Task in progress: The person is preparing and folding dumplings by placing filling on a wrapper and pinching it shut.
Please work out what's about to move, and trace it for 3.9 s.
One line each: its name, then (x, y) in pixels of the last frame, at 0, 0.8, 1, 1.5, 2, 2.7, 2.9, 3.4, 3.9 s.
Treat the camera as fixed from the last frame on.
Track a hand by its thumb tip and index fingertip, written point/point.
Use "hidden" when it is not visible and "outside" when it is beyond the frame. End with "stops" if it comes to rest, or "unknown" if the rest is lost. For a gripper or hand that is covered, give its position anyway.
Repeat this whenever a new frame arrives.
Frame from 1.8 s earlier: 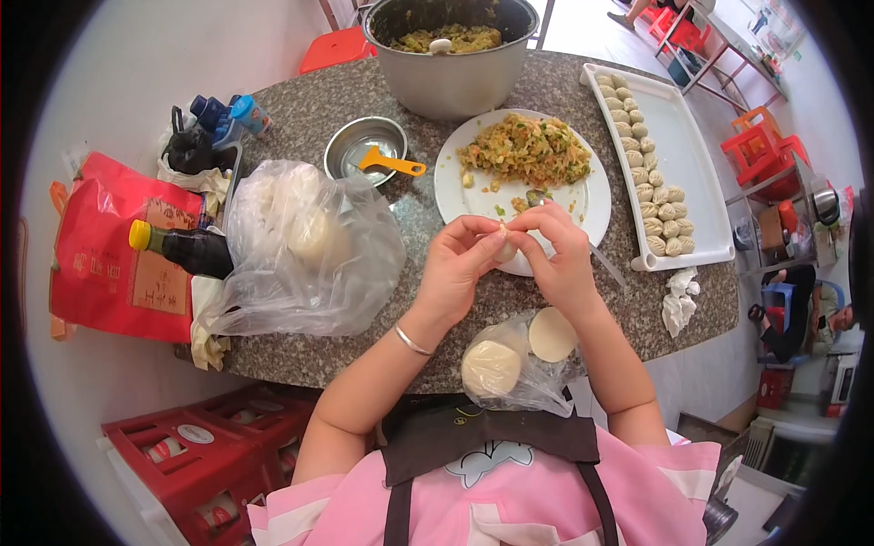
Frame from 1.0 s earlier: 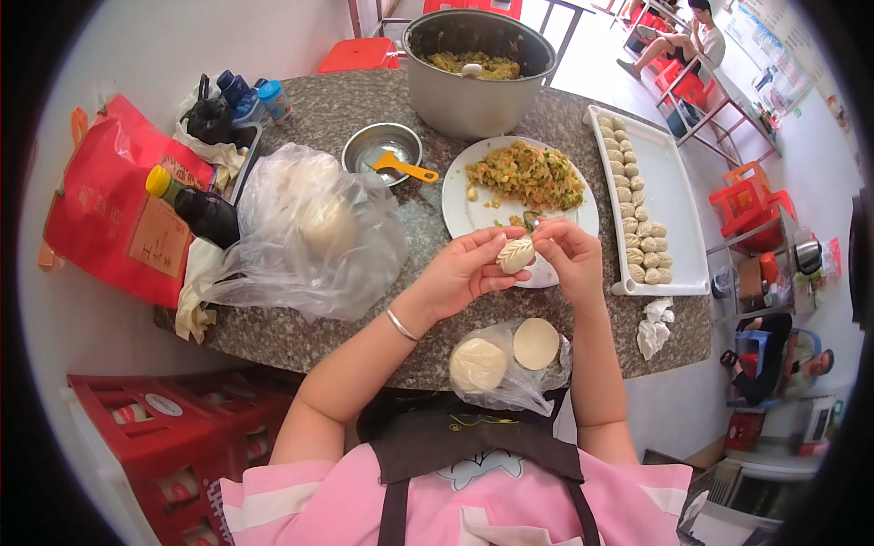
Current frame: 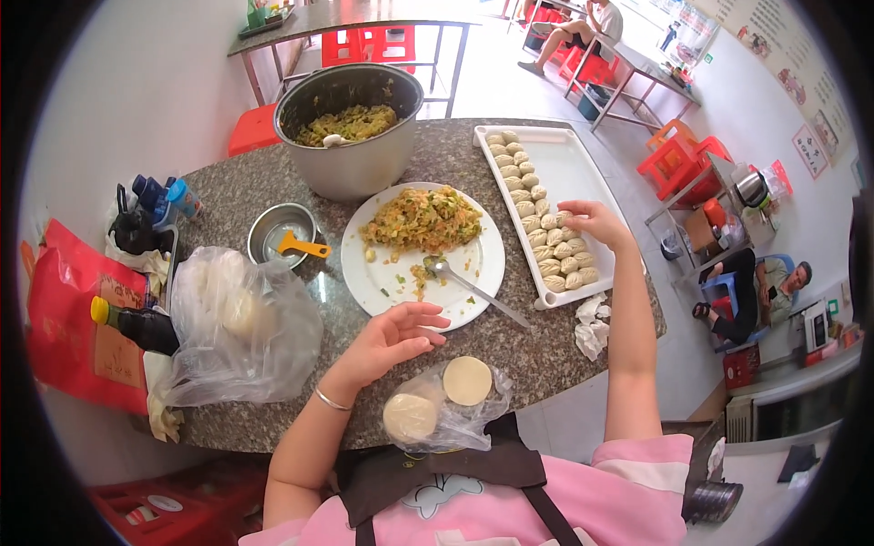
dumpling wrapper folded into a dumpling: (467, 379) (467, 379) (467, 379) (463, 371) (463, 375) (461, 374) (461, 371) (463, 360) (476, 343)
left hand: (428, 344)/(438, 309) (425, 368)/(432, 329) (430, 377)/(436, 339) (446, 389)/(445, 351) (443, 389)/(442, 353) unknown
right hand: (566, 222)/(559, 210) (484, 368)/(484, 358) (484, 367)/(488, 355) (471, 399)/(472, 385) (474, 397)/(476, 387) (476, 396)/(479, 389) (476, 388)/(482, 381) (478, 366)/(475, 349) (506, 328)/(503, 312)

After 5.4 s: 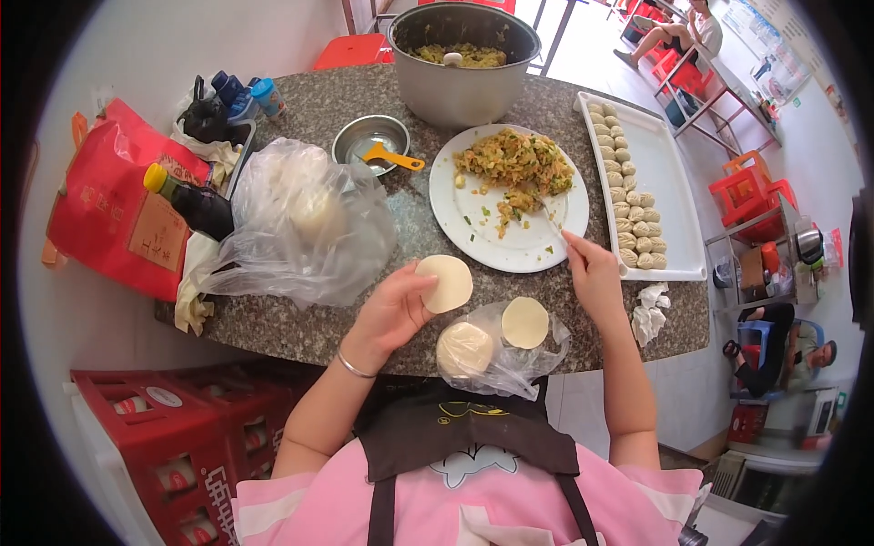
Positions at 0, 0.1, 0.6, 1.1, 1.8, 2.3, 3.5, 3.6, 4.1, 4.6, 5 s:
dumpling wrapper folded into a dumpling: (444, 283) (446, 287) (458, 276) (464, 269) (491, 215) (495, 202) (496, 219) (495, 220) (495, 221) (494, 224) (493, 230)
metal spoon: (552, 221) (545, 233) (531, 233) (503, 282) (539, 232) hidden (514, 190) stops
left hand: (429, 274)/(448, 260) (436, 279)/(451, 264) (447, 276)/(464, 261) (439, 253)/(470, 253) (491, 230)/(491, 197) (489, 223)/(486, 199) (483, 224)/(483, 208) (484, 225)/(485, 209) stops
right hand: (572, 251)/(569, 234) (571, 260)/(567, 244) (556, 266)/(550, 248) (529, 317)/(520, 293) (560, 253)/(558, 237) (516, 208)/(512, 200) (506, 217)/(509, 215) (506, 218)/(509, 216) (507, 214)/(509, 214) (503, 218)/(506, 215) (499, 222)/(502, 220)

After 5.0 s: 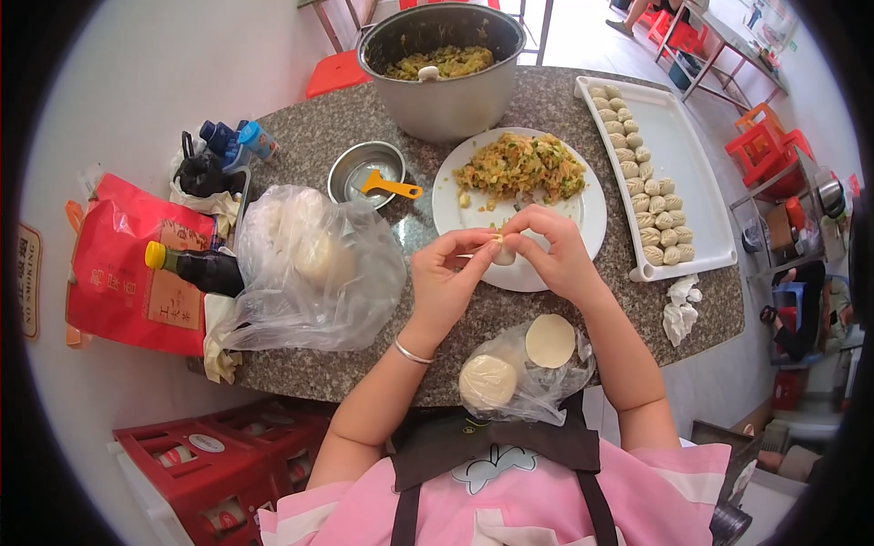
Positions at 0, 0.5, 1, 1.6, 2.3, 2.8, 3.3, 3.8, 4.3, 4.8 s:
dumpling wrapper folded into a dumpling: (504, 251) (509, 255) (512, 248) (509, 252) (498, 252) (498, 253) (504, 253) (512, 258) (666, 171) (665, 173)
left hand: (493, 250)/(493, 235) (497, 252)/(499, 236) (492, 248)/(493, 236) (493, 244)/(495, 233) (487, 241)/(489, 236) (489, 244)/(492, 237) (481, 237)/(510, 234) (494, 235)/(513, 222) (507, 255)/(515, 231) (506, 260)/(516, 239)
right hand: (509, 242)/(512, 239) (511, 243)/(516, 239) (516, 233)/(520, 229) (512, 237)/(517, 234) (509, 238)/(513, 235) (505, 242)/(510, 238) (525, 232)/(520, 224) (525, 258)/(520, 220) (658, 173)/(657, 161) (652, 190)/(647, 176)

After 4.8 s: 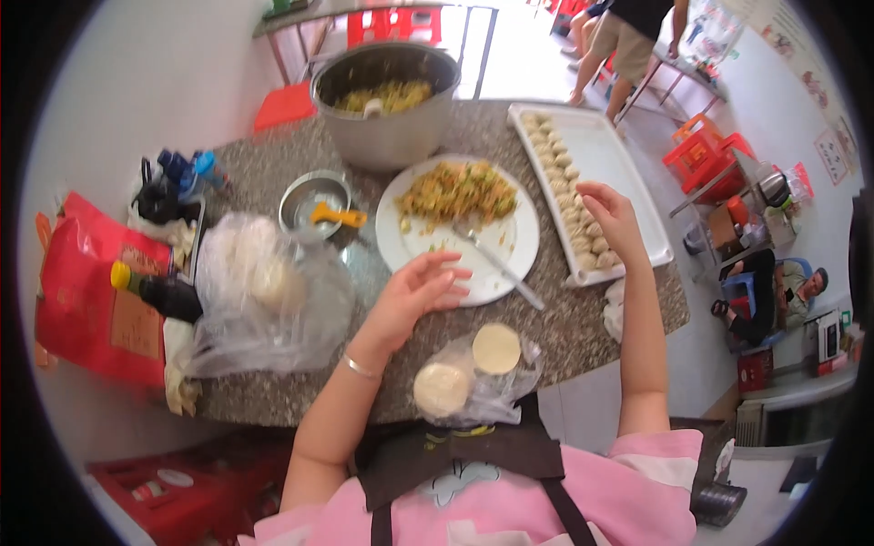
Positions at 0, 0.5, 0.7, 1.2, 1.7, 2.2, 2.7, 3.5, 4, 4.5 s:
dumpling wrapper folded into a dumpling: (496, 348) (493, 349) (493, 346) (518, 331) (495, 326) (494, 327) (492, 316) (396, 276) (364, 303) (432, 283)
metal spoon: (498, 263) (498, 263) (498, 263) (498, 263) (498, 263) (498, 263) (498, 263) (498, 263) (491, 245) (441, 224)
left hand: (448, 275)/(456, 257) (454, 280)/(462, 264) (454, 279)/(462, 262) (487, 332)/(486, 327) (494, 344)/(490, 341) (491, 347)/(492, 338) (485, 336)/(487, 331) (352, 274)/(379, 260) (351, 297)/(353, 282) (416, 283)/(413, 261)
right hand: (584, 202)/(578, 190) (509, 346)/(510, 334) (501, 367)/(505, 360) (536, 317)/(532, 320) (507, 341)/(505, 314) (506, 342)/(506, 313) (502, 336)/(506, 305) (530, 290)/(540, 257) (525, 271)/(515, 253) (448, 283)/(446, 274)

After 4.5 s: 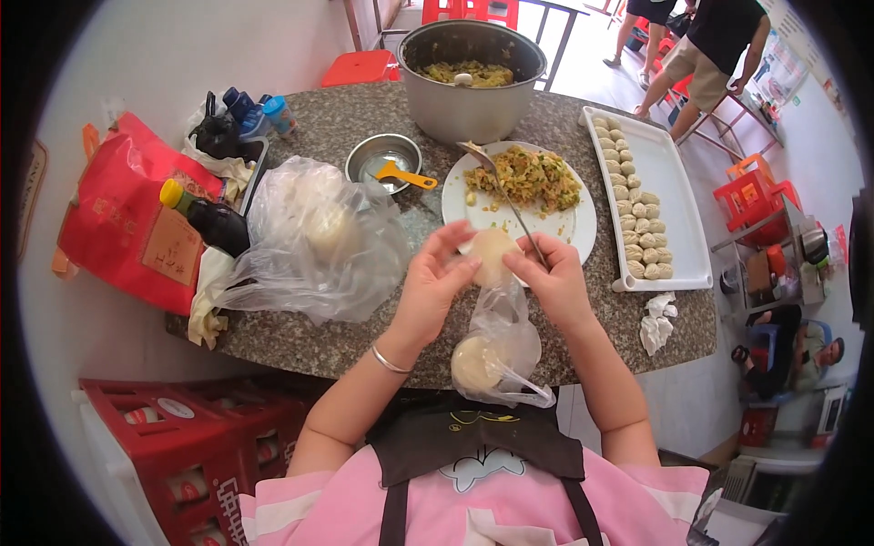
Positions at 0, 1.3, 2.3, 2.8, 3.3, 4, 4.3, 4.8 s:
dumpling wrapper folded into a dumpling: (492, 257) (462, 288) (464, 276) (468, 262) (492, 213) (497, 225) stops
metal spoon: (509, 202) (525, 263) (486, 275) (537, 254) (558, 243) stops
left hand: (475, 254)/(475, 233) (443, 283)/(463, 273) (443, 263)/(469, 259) (458, 267)/(468, 243) (493, 227)/(488, 198) (486, 234)/(486, 220) (484, 233)/(485, 219) (488, 240)/(480, 231)
right hand: (506, 260)/(504, 252) (569, 302)/(563, 285) (538, 322)/(532, 303) (556, 288)/(553, 272) (514, 216)/(511, 208) (509, 227)/(508, 220) (509, 231)/(508, 223) (512, 235)/(512, 229)

